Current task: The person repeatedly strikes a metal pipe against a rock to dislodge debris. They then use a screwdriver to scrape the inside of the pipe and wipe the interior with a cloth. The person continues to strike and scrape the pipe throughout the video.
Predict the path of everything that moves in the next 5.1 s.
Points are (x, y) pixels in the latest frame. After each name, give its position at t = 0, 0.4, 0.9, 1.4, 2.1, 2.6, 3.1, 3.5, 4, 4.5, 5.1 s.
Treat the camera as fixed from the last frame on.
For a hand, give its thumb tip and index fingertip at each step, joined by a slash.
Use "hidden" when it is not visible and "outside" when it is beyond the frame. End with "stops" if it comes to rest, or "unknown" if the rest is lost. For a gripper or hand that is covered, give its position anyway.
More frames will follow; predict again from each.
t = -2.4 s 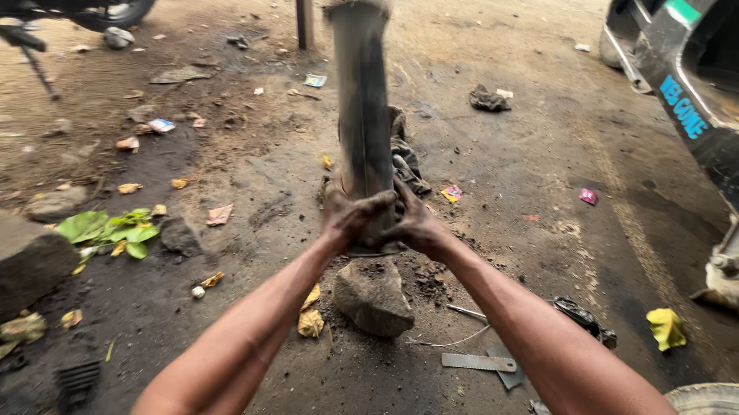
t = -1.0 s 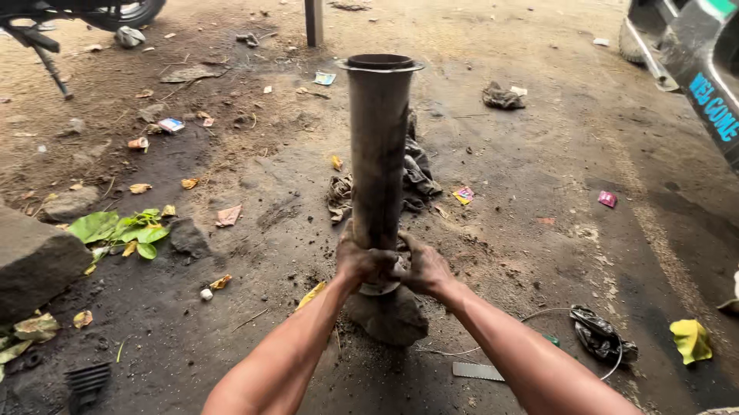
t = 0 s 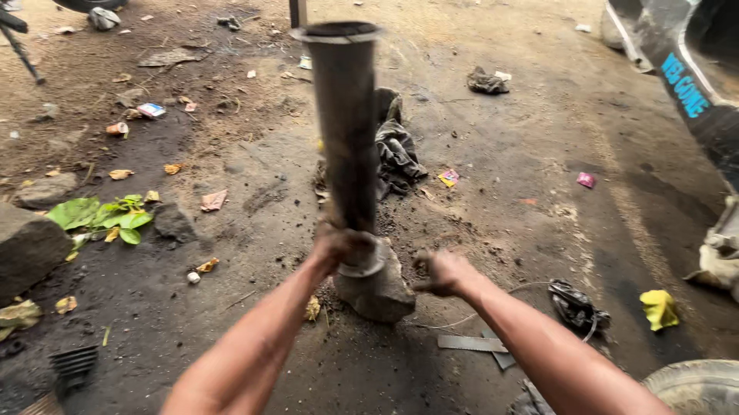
flanged metal pipe: (349, 152) (269, 153) (233, 204) (244, 204) (240, 204) (282, 134) (400, 166) (385, 103) (399, 151) (391, 168) (403, 102)
green-handled screwdriver: (477, 299) (481, 299) (432, 265) (395, 256) (406, 266) (451, 274) stops
left hand: (375, 238)/(348, 203) (318, 237)/(300, 203) (308, 255)/(303, 249) (311, 265)/(309, 260) (305, 268)/(288, 248) (346, 221)/(333, 188) (388, 256)/(369, 214) (388, 203)/(375, 165) (386, 249)/(366, 211) (395, 249)/(365, 216) (384, 194)/(370, 160)
right hand: (411, 286)/(410, 255) (487, 314)/(493, 294) (446, 274)/(440, 270) (410, 260)/(409, 265) (437, 271)/(431, 276) (402, 234)/(416, 201) (368, 227)/(394, 183) (363, 176)/(393, 133) (368, 204)/(391, 174) (370, 230)/(401, 192) (380, 171)/(404, 133)

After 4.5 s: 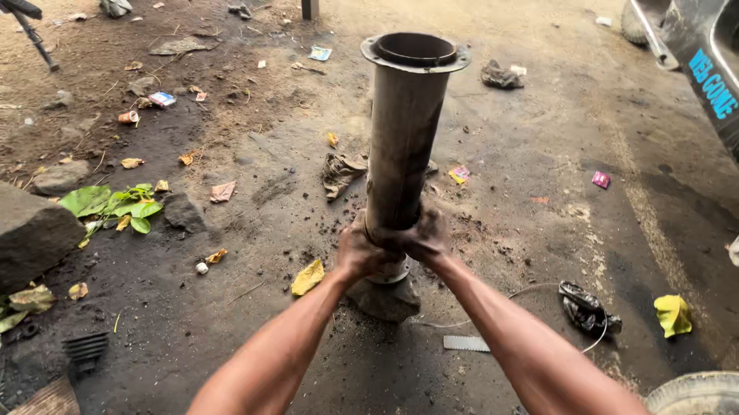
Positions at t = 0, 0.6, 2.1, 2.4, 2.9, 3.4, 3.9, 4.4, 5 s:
flanged metal pipe: (401, 164) (415, 97) (400, 144) (411, 106) (402, 151) (398, 164) (414, 112) (398, 161) (415, 115)
left hand: (403, 245)/(374, 211) (393, 190)/(380, 155) (390, 243)/(377, 202) (395, 221)/(380, 181) (390, 242)/(376, 215) (391, 247)/(369, 216) (391, 209)/(382, 174) (388, 265)/(370, 224) (402, 216)/(375, 175)
right hand: (378, 226)/(411, 188) (390, 167)/(415, 129) (373, 207)/(395, 171) (380, 191)/(398, 159) (375, 209)/(395, 170) (376, 231)/(397, 194) (390, 184)/(405, 157) (383, 232)/(400, 196) (390, 193)/(407, 173)

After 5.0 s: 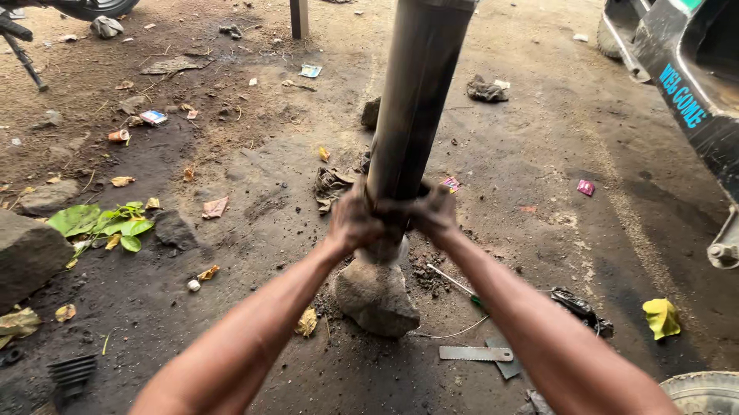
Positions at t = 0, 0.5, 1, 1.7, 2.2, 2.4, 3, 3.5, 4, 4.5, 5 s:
flanged metal pipe: (404, 129) (383, 172) (393, 168) (346, 261) (324, 286) (305, 289) (305, 277) (350, 223) (337, 199) (329, 188) (336, 217)
left hand: (395, 228)/(367, 187) (388, 267)/(360, 231) (386, 236)/(363, 202) (284, 295)/(302, 250) (305, 264)/(332, 235) (278, 291)/(286, 253) (331, 290)/(276, 266) (381, 212)/(377, 218) (357, 177)/(359, 186) (351, 171)/(360, 183) (377, 239)/(360, 225)
right hand: (382, 205)/(398, 185) (371, 251)/(396, 217) (391, 219)/(401, 203) (435, 244)/(458, 257) (393, 308)/(400, 287) (385, 316)/(393, 297) (376, 291)/(382, 279) (433, 251)/(420, 257) (403, 210)/(396, 227) (379, 224)/(381, 220) (393, 271)/(394, 257)

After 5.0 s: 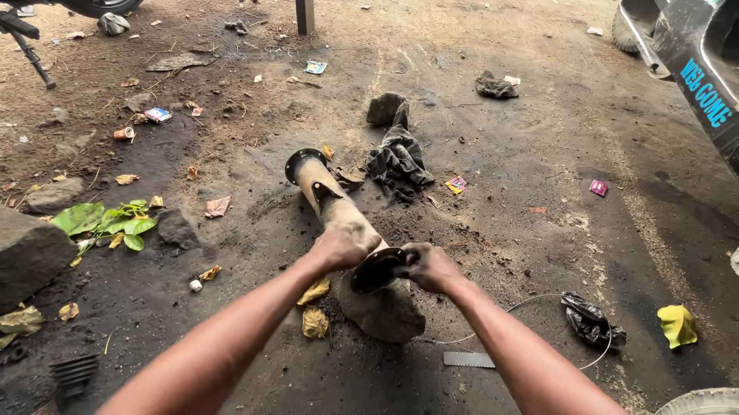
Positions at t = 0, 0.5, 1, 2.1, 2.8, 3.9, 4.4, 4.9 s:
green-handled screwdriver: (473, 300) (474, 296) (472, 292) hidden hidden (421, 271) (402, 297) (415, 293)
left hand: (381, 240)/(363, 225) (372, 255)/(373, 245) (371, 250)/(380, 239) (386, 246)/(397, 242) (386, 246)/(395, 237) (384, 247)/(393, 237) (385, 245)/(392, 236) (377, 251)/(389, 237)
right hand: (397, 273)/(398, 258) (492, 333)/(495, 313) (476, 319)/(487, 306) (427, 303)/(444, 294) (406, 295)/(404, 279) (442, 292)/(431, 277) (416, 301)/(409, 297) (418, 312)/(416, 300)

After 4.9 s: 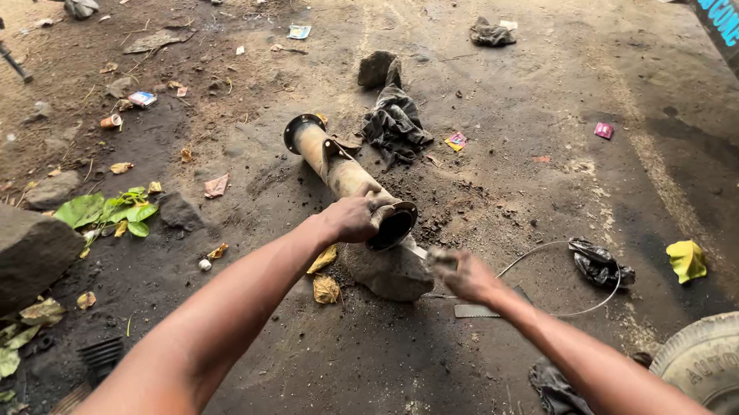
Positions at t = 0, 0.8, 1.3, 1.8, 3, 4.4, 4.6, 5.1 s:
green-handled screwdriver: (423, 254) (478, 268) (488, 262) stops
flat metal saw blade: (477, 311) (479, 305) (466, 273) hidden hidden hidden hidden hidden
left hand: (381, 216)/(392, 202) (384, 215)/(394, 201) (391, 212)/(398, 198) (378, 229)/(394, 211) (384, 230)/(391, 222) (386, 217)/(393, 203) (383, 228)/(402, 217) (370, 232)/(391, 205)
right hand: (427, 273)/(424, 262) (491, 307)/(475, 287) (486, 282)/(476, 286) (433, 236)/(435, 239) (421, 245)/(421, 262) (401, 244)/(402, 254) (409, 237)/(409, 251) (412, 238)/(414, 250)

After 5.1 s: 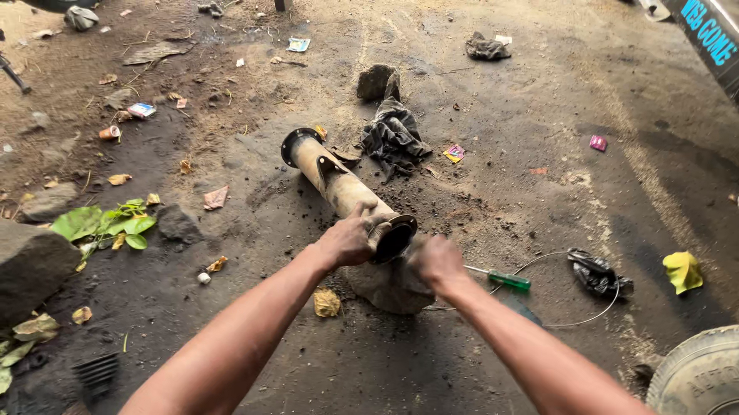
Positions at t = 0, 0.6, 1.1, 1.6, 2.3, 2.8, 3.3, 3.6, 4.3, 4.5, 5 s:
flanged metal pipe: (344, 189) (343, 184) (385, 173) (377, 181) (359, 197) (360, 197) (359, 195) (360, 191) (376, 187) stops
flat metal saw blade: hidden (396, 241) hidden hidden (423, 260) hidden hidden hidden hidden (410, 277) (432, 280)
left hand: (370, 243)/(391, 216) (358, 228)/(363, 217) (387, 231)/(386, 233) (379, 235)/(370, 240) (416, 239)/(397, 252) (417, 245)/(397, 247) (388, 250)/(384, 263) (391, 244)/(385, 238) (410, 235)/(406, 235) (413, 238)/(407, 235) (426, 228)/(424, 229)
right hand: (412, 249)/(414, 260) (415, 255)/(419, 265) (422, 256)/(420, 265) (430, 245)/(431, 260) (426, 265)/(428, 261) (435, 269)/(438, 273) (434, 255)/(442, 269) (423, 256)/(430, 265) (431, 275)/(428, 283) (427, 275)/(422, 292) (442, 286)/(447, 311)

